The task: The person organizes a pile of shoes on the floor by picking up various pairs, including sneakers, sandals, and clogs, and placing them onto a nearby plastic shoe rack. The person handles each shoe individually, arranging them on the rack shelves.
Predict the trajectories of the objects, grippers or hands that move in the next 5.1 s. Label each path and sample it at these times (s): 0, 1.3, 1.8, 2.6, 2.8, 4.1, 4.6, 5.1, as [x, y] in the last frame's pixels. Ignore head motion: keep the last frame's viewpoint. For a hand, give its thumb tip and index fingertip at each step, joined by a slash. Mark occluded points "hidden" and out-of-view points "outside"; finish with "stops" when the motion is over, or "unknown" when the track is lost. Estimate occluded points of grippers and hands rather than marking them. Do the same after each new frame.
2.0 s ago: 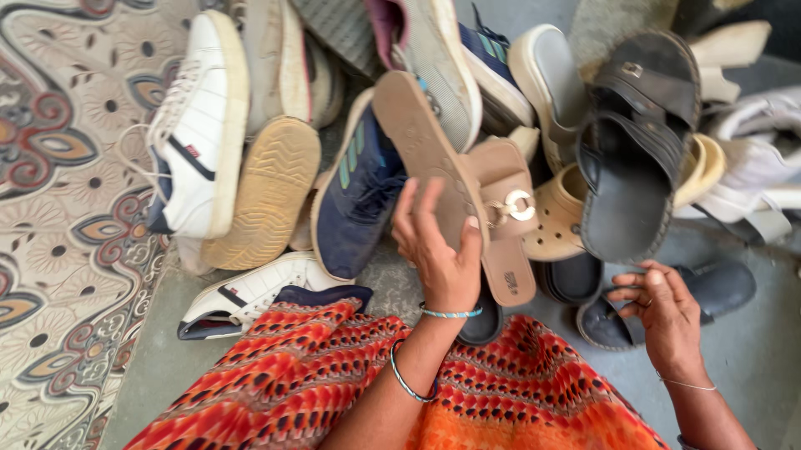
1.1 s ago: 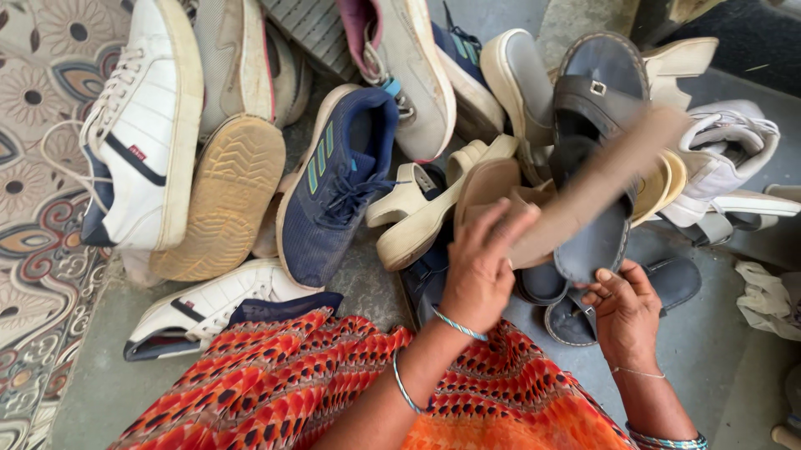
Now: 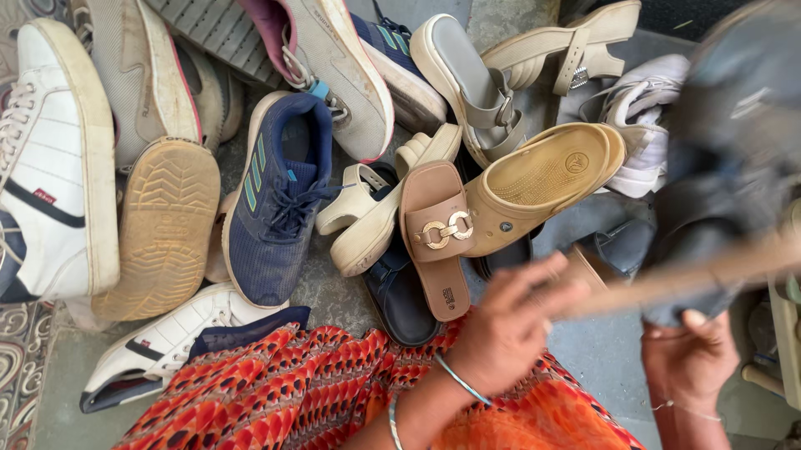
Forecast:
brown flat slide sandal: [682, 283] [176, 152] stops
dusty black buckle sandal: [726, 169] [278, 123] stops
white sneaker with navy stripe: [56, 169] [56, 169] [13, 178] [2, 143] [10, 150] outside outside outside
white sneaker with navy stripe: [175, 344] [175, 344] [175, 344] [175, 344] [175, 344] [175, 344] [175, 344] [187, 332]
grey sneaker with pink lining: [332, 69] [332, 69] [332, 69] [332, 69] [299, 0] [349, 49] [243, 33] [217, 35]
navy sneaker with teal stripes: [278, 198] [278, 198] [278, 198] [278, 198] [278, 198] [278, 198] [276, 165] [321, 226]
left hand: [542, 319]/[581, 284] [576, 279]/[616, 262] [109, 266]/[3, 244] [138, 268]/[101, 258] [138, 268]/[91, 259] [80, 302]/outside [130, 289]/[107, 270] [184, 327]/[171, 319]
right hand: [689, 322]/[696, 295] [552, 266]/[541, 255] [546, 258]/[533, 247] [224, 83]/[197, 71] [245, 66]/[229, 62] [381, 131]/[363, 103] [258, 190]/[254, 114] [329, 253]/[313, 205]

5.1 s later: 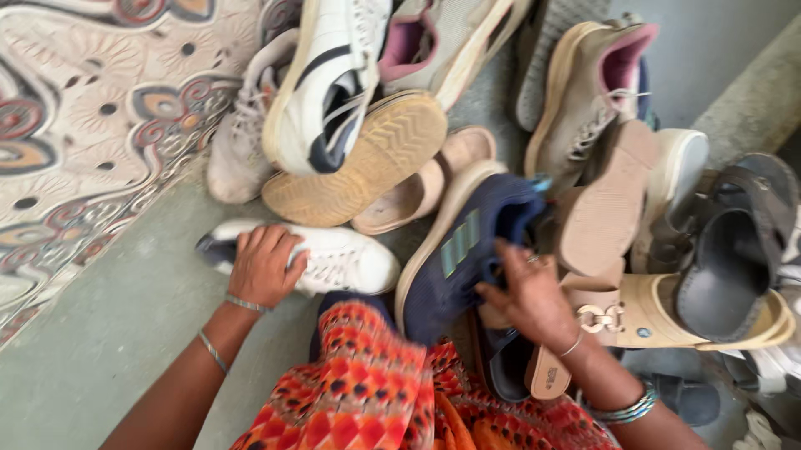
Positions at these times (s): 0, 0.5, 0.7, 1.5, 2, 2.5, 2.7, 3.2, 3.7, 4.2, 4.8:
white sneaker with navy stripe: [328, 77] [328, 77] [328, 77] [328, 77] [328, 77] [328, 77] [328, 77] [328, 77] [348, 65] [459, 186] [393, 136]
white sneaker with navy stripe: [307, 259] [294, 263] [290, 267] [269, 273] [577, 189] [499, 209] stops
grey sneaker with pink lining: [438, 44] [438, 44] [438, 44] [438, 44] [438, 44] [472, 26] [534, 88] [531, 175] [487, 134] stops
navy sneaker with teal stripes: [466, 250] [457, 252] [515, 247] [751, 188] [704, 176] [688, 185] stops
left hand: [308, 253]/[300, 239] [296, 287]/[266, 249] [289, 282]/[269, 249] [196, 237]/[215, 239] [484, 236]/[490, 194] [446, 111]/[438, 94] [455, 166]/[455, 164] [465, 280]/[478, 269] [338, 148]/[293, 89] [367, 237]/[381, 204] [357, 244]/[377, 209]
right hand: [483, 286]/[500, 239] [485, 284]/[486, 257] [582, 248]/[586, 227] outside [683, 241]/[710, 212] [640, 243]/[670, 217] [636, 243]/[667, 216] [631, 246]/[660, 222] [593, 245]/[614, 221] [581, 244]/[599, 220] [573, 248]/[591, 224]

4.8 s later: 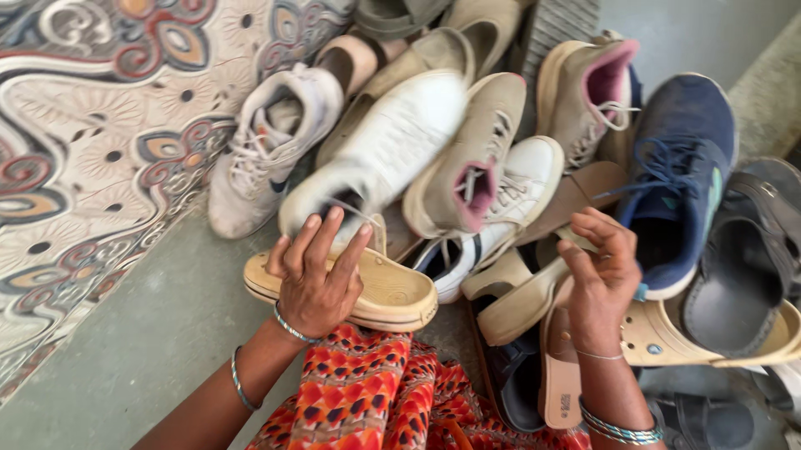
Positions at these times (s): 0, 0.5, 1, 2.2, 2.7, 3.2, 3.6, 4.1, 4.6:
white sneaker with navy stripe: [378, 156] [338, 158] stops
yellow-beige clog: [350, 285] [367, 298] [388, 278] stops
grey-beige perforated clog: hidden hidden hidden hidden hidden outside outside outside [734, 128]
left hand: [351, 263]/[365, 228] [386, 296]/[387, 256] [359, 195]/[361, 165] [481, 115]/[474, 67] [488, 105]/[480, 60] [483, 104]/[475, 64] [482, 107]/[475, 69] [475, 102]/[467, 71] [484, 104]/[469, 72]
right hand: [563, 247]/[576, 222] [561, 253]/[570, 229] [558, 257]/[564, 235] [651, 41]/[669, 18] outside outside outside outside [751, 287]/[743, 274]

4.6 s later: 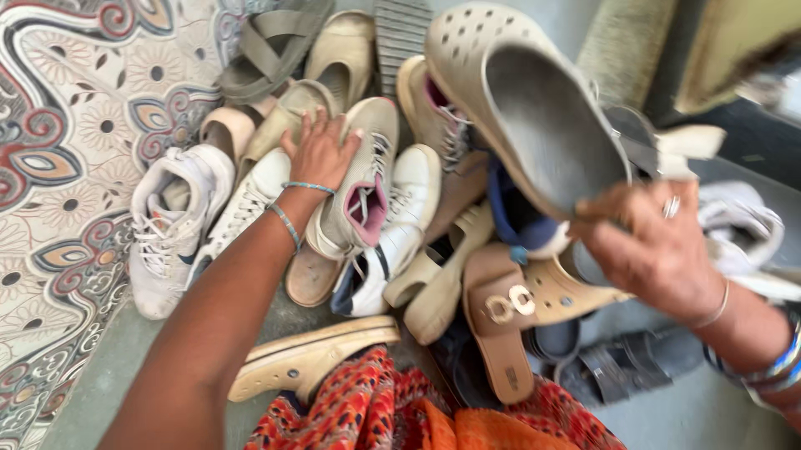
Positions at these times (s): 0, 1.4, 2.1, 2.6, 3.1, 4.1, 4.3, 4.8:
grey-beige perforated clog: [528, 110] [689, 398] outside outside outside outside outside outside
left hand: [361, 138]/[342, 113] [652, 420]/[671, 356] outside outside outside outside outside outside
right hand: [589, 234]/[574, 227] outside/[671, 433] outside outside outside outside outside outside

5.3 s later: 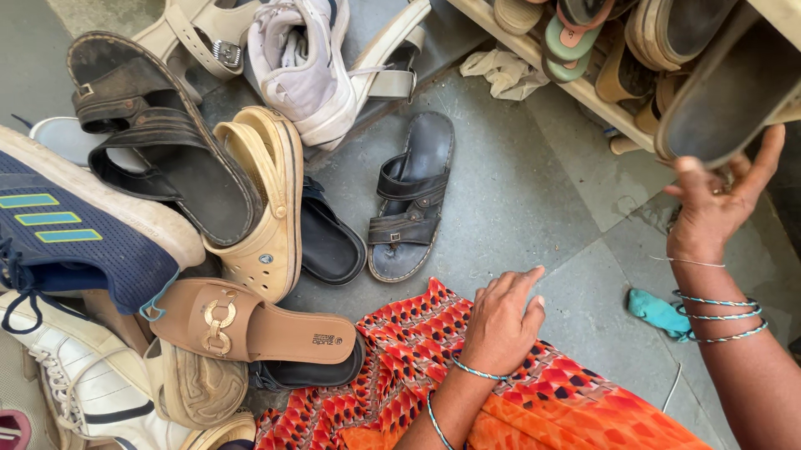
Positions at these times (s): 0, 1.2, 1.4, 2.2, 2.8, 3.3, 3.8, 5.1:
grey-beige perforated clog: [728, 90] [753, 82] [781, 90] [733, 75] [719, 91] [699, 104] [705, 97] [670, 117]
right hand: [679, 174]/[774, 136] [711, 152]/[742, 111] [676, 120]/[712, 68] [680, 119]/[707, 66] [704, 153]/[734, 128] [686, 154]/[707, 143] [678, 159]/[722, 124] [683, 141]/[710, 115]

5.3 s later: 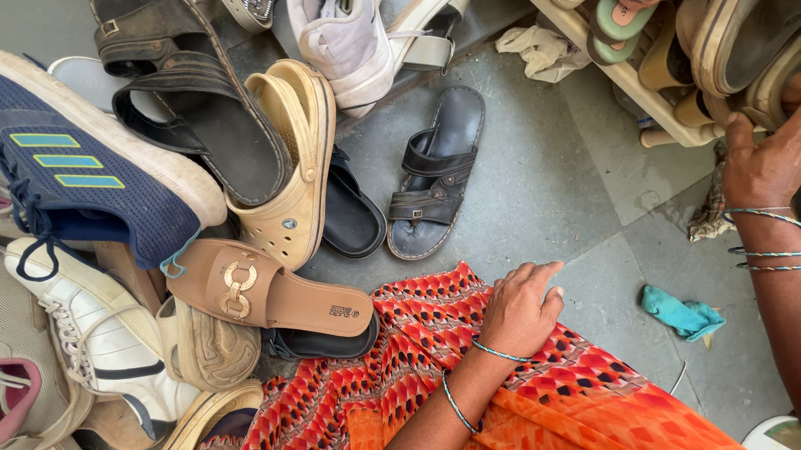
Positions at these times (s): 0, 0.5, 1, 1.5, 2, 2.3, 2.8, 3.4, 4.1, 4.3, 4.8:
grey-beige perforated clog: [776, 87] [748, 107] [745, 112] [745, 112] [745, 112] [745, 112] [745, 112] hidden hidden hidden hidden
black buckle sandal: [434, 174] [434, 174] [434, 174] [424, 187] [543, 182] [612, 178] [727, 150] [769, 135] [772, 99] [762, 100] [785, 102]
left hand: [558, 292]/[557, 263] [559, 290]/[558, 262] [557, 288]/[557, 261] [478, 268]/[445, 236] [486, 267]/[471, 254] [528, 267]/[526, 255] [588, 272]/[566, 235] [570, 275]/[563, 250] [568, 276]/[563, 252] [573, 269]/[568, 243] [624, 212]/[623, 157]
right hand: [742, 138]/[770, 112] [722, 166]/[738, 140] [652, 154]/[683, 101] [439, 202]/[439, 163] [549, 218]/[562, 194] [602, 249]/[628, 213] [645, 237]/[642, 226] [712, 209]/[711, 198] [745, 138]/[743, 139] [738, 140]/[736, 136] [780, 165]/[747, 150]

